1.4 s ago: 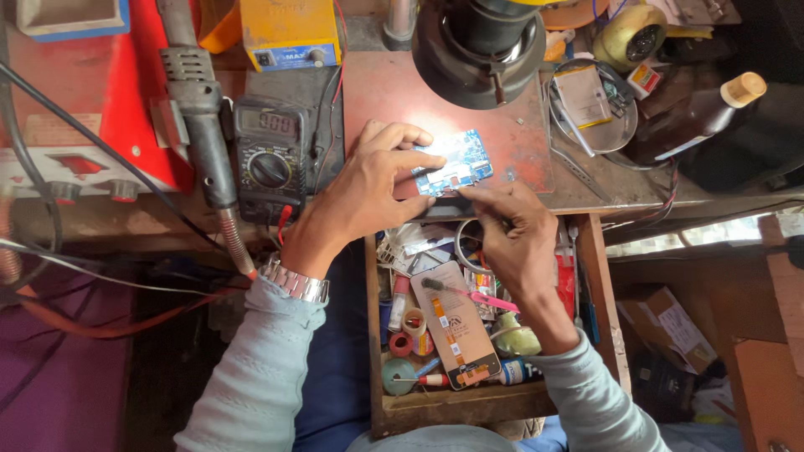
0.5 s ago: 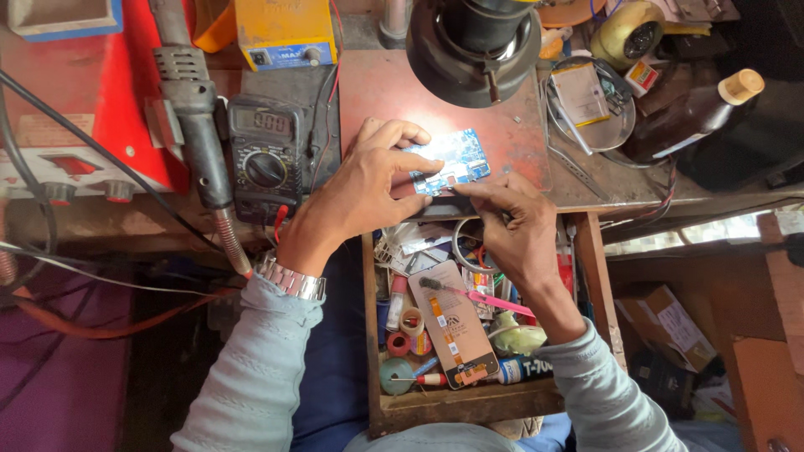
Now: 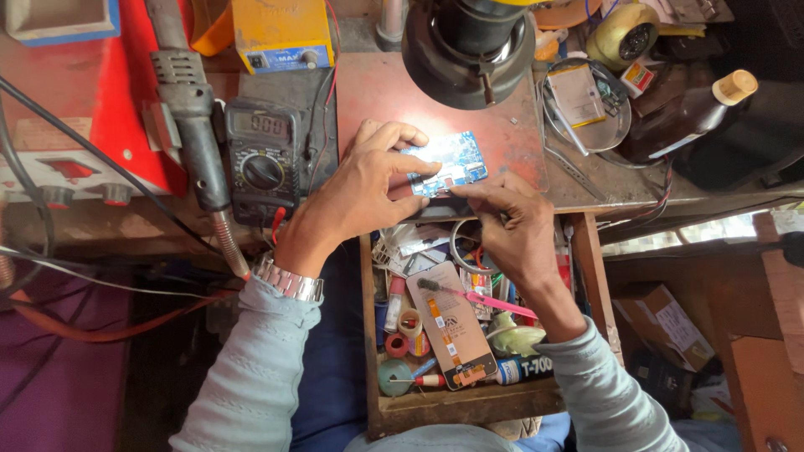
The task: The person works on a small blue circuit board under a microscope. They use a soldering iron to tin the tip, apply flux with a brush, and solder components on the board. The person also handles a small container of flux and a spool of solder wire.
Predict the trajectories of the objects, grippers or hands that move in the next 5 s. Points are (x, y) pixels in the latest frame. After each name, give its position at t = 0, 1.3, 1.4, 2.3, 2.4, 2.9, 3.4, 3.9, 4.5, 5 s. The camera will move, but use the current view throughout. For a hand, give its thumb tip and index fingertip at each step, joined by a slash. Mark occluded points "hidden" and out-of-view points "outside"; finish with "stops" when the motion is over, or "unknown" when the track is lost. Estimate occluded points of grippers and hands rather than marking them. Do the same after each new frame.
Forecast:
black metal tweezers: (482, 207) (484, 205) (482, 207) (549, 172) (555, 146) (508, 139) (508, 139) (508, 139) (508, 139) hidden
left hand: (419, 201)/(439, 169) (420, 201)/(441, 165) (420, 201)/(441, 165) (421, 198)/(438, 117) (420, 199)/(434, 113) (425, 200)/(433, 122) (424, 205)/(426, 121) (405, 215)/(405, 142) (178, 345)/(140, 295) outside
right hand: (484, 208)/(457, 183) (473, 201)/(456, 184) (477, 207)/(453, 188) (531, 164)/(536, 136) (550, 148)/(563, 122) (543, 183)/(555, 155) (666, 122)/(774, 71) (600, 190)/(690, 150) (500, 236)/(556, 186) (362, 223)/(377, 164)

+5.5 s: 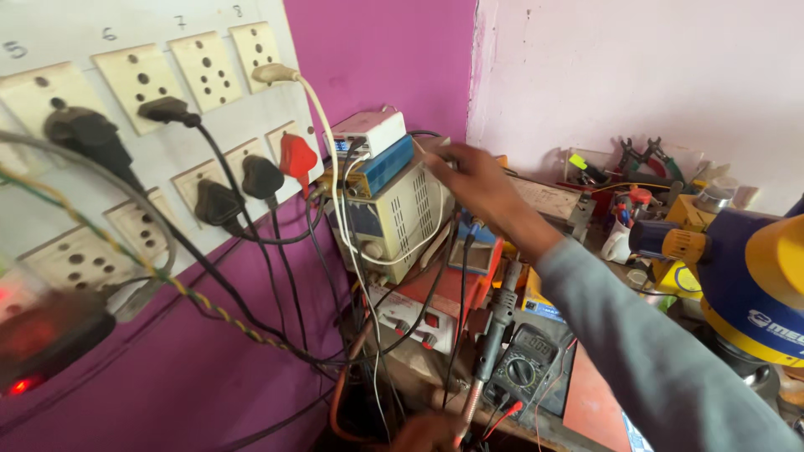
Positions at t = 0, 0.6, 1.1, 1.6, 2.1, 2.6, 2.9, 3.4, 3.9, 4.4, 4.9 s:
left hand: (463, 376)/(450, 351) (452, 405)/(443, 382) (449, 411)/(443, 390) (442, 415)/(440, 394) (422, 431)/(423, 411) (189, 218)/outside (114, 83)/outside (89, 116)/outside (89, 125)/outside (147, 226)/(13, 208) (176, 338)/(80, 317)
right hand: (426, 160)/(425, 155) (396, 148)/(400, 146) (396, 155)/(404, 158) (394, 146)/(398, 155) (410, 148)/(415, 149) (401, 145)/(404, 153) (399, 145)/(401, 152) (398, 146)/(403, 151) (401, 147)/(408, 152) (401, 146)/(407, 154) (403, 144)/(406, 145)

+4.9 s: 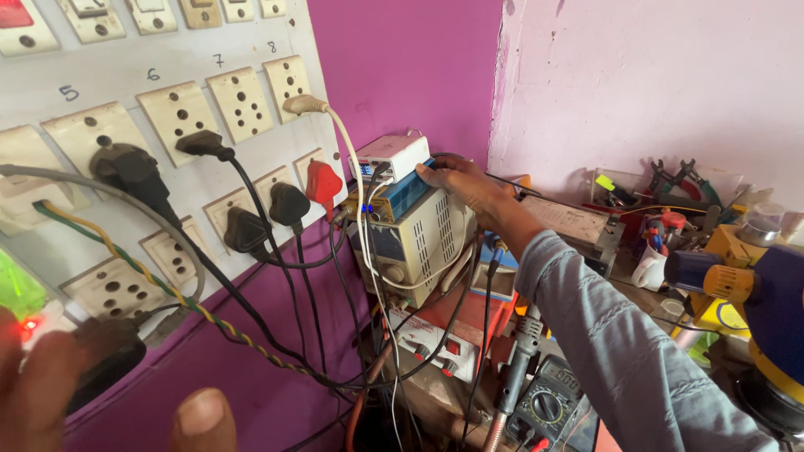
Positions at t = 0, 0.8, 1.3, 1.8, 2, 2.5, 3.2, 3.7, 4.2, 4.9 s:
blue and yellow soldering iron: (496, 254) (496, 254) (502, 264) (627, 418) outside outside outside outside outside outside
round yellow-green tip cleaner with metal wool: hidden outside outside outside outside outside outside outside (696, 411) (677, 420)
left hand: (189, 379)/(97, 357) (490, 444)/(471, 398) outside/(476, 438) (402, 431)/(402, 413) outside outside outside outside (708, 435)/(712, 389) (655, 422)/(683, 397)
right hand: (417, 170)/(420, 169) (551, 380)/(553, 348) (508, 279)/(497, 239) (603, 434)/(628, 410) outside outside outside outside outside outside

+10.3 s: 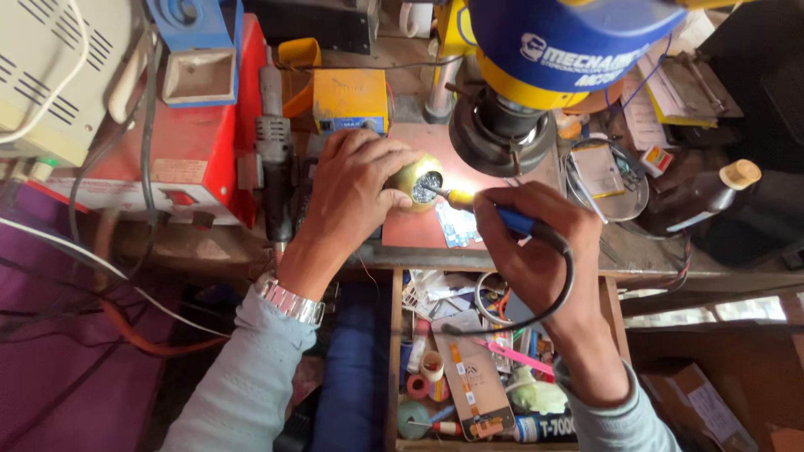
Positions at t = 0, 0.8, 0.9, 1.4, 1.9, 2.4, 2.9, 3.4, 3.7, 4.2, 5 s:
blue and yellow soldering iron: (487, 210) (464, 216) (455, 213) (461, 217) (475, 228) (452, 215) (461, 215) (486, 224) (567, 273) (593, 287) (580, 284)
right hand: (475, 206)/(475, 196) (463, 227)/(467, 209) (446, 217)/(451, 199) (457, 218)/(459, 200) (462, 222)/(461, 208) (444, 216)/(447, 204) (442, 215)/(450, 200) (470, 216)/(476, 209) (576, 281)/(576, 270) (602, 293)/(590, 282) (592, 287)/(578, 278)

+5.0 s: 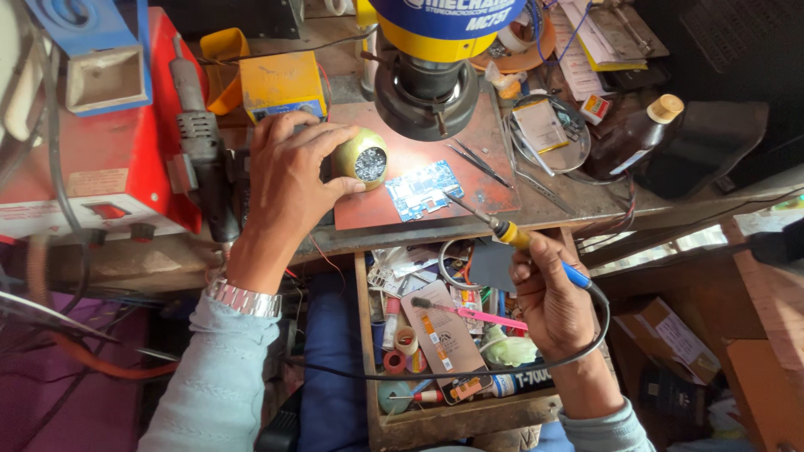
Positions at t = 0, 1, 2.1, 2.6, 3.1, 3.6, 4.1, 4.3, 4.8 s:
blue and yellow soldering iron: (528, 244) (403, 187) (410, 193) (396, 203) (395, 190) (407, 188) (542, 225) (543, 232) (549, 239)
round yellow-green tip cleaner with metal wool: (361, 158) (354, 166) (357, 164) (353, 162) (354, 164) (355, 162) (352, 160) (350, 159) (342, 148)
left hand: (362, 188)/(354, 132) (352, 191)/(346, 137) (353, 195)/(347, 138) (352, 192)/(346, 135) (351, 191)/(344, 135) (350, 189)/(343, 135) (349, 189)/(344, 136) (348, 190)/(342, 136) (350, 173)/(335, 122)
right hand: (538, 245)/(526, 238) (384, 187)/(388, 176) (388, 186)/(401, 189) (381, 201)/(383, 181) (371, 188)/(380, 178) (386, 183)/(392, 182) (542, 221)/(528, 214) (547, 238)/(537, 218) (554, 238)/(539, 230)

